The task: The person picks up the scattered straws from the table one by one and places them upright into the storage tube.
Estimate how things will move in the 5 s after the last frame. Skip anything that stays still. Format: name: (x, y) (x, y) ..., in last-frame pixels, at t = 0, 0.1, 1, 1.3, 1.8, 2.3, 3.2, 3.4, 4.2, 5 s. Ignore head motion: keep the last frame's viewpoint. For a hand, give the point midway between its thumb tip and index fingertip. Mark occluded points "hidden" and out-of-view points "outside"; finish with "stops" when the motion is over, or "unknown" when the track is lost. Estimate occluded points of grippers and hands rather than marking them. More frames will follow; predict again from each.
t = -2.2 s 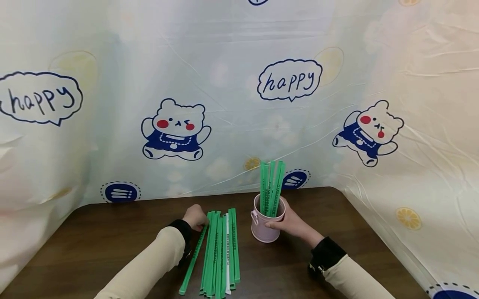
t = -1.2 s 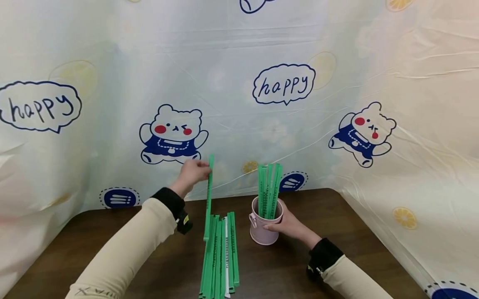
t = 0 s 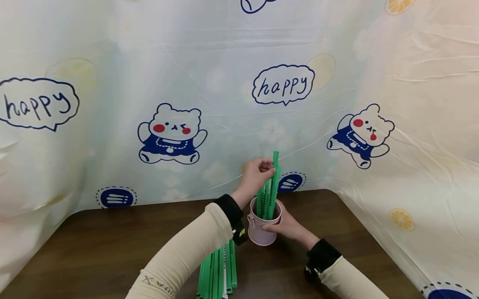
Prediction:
green wrapped straw: (272, 187) (274, 190) (274, 196) hidden hidden hidden hidden hidden hidden hidden
green wrapped straw: hidden hidden hidden hidden hidden (203, 256) (203, 256) (204, 257) (191, 255) (184, 226)
left hand: (268, 167) (270, 171) (272, 185) (267, 183) (230, 172) (201, 212) (197, 227) (199, 227) (198, 228) (188, 198)

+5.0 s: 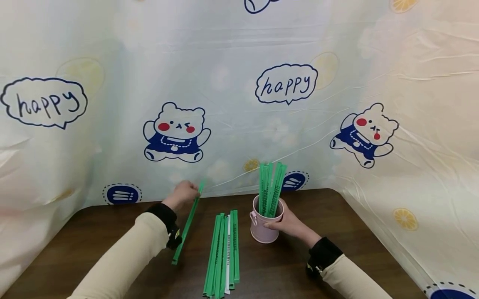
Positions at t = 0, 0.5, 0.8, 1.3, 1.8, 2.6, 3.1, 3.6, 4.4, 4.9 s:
green wrapped straw: (188, 223) (233, 149) (259, 162) (276, 185) (277, 194) hidden hidden hidden hidden hidden
green wrapped straw: hidden hidden hidden hidden hidden (211, 256) (211, 254) (200, 256) (204, 256) (213, 247)
left hand: (192, 195) (226, 127) (253, 134) (274, 169) (276, 183) (220, 208) (209, 228) (201, 227) (207, 227) (208, 218)

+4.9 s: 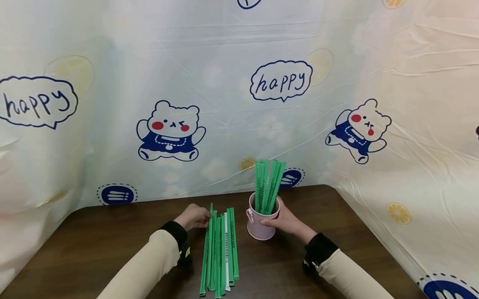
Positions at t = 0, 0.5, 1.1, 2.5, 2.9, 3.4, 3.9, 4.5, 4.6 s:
green wrapped straw: (210, 245) (219, 192) (259, 164) (273, 193) hidden hidden hidden hidden hidden
left hand: (204, 216) (215, 160) (255, 131) (275, 181) (246, 173) (194, 204) (200, 222) stops

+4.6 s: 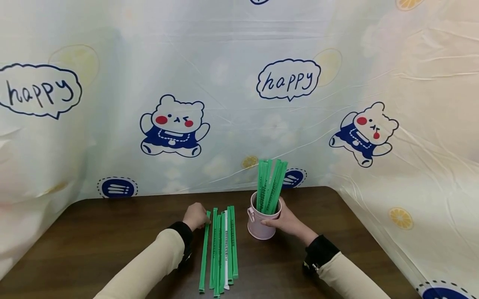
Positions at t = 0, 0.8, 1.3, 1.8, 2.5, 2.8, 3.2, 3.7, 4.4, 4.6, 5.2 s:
green wrapped straw: (204, 252) (198, 233) (213, 186) (250, 154) (268, 183) (268, 187) hidden hidden hidden hidden hidden
left hand: (199, 222) (197, 203) (210, 153) (241, 125) (260, 166) (262, 174) (260, 173) (239, 179) (208, 217) stops

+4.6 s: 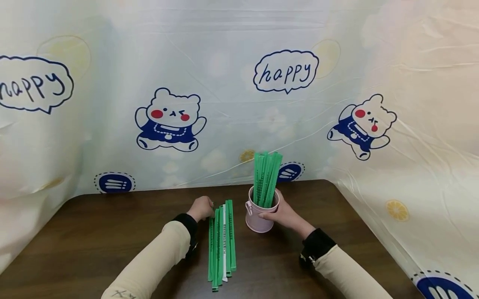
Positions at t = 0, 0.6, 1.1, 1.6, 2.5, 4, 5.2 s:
green wrapped straw: (212, 244) (206, 242) (201, 230) (238, 152) (255, 179) hidden hidden
green wrapped straw: hidden hidden (216, 250) (216, 250) (216, 250) (216, 249) (196, 236)
left hand: (203, 213) (203, 213) (201, 198) (227, 124) (246, 164) (212, 213) (201, 204)

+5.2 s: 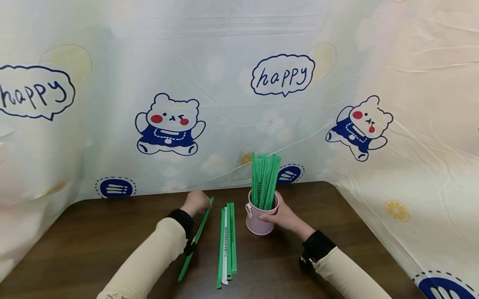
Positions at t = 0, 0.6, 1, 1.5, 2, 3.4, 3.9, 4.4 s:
green wrapped straw: (196, 239) (227, 146) (258, 155) (265, 181) (263, 185) hidden hidden hidden
green wrapped straw: (222, 248) (222, 248) (222, 248) (222, 248) (222, 248) (218, 246) (209, 234) (241, 147)
left hand: (201, 207) (220, 114) (249, 124) (258, 161) (259, 173) (213, 221) (206, 207) (229, 125)

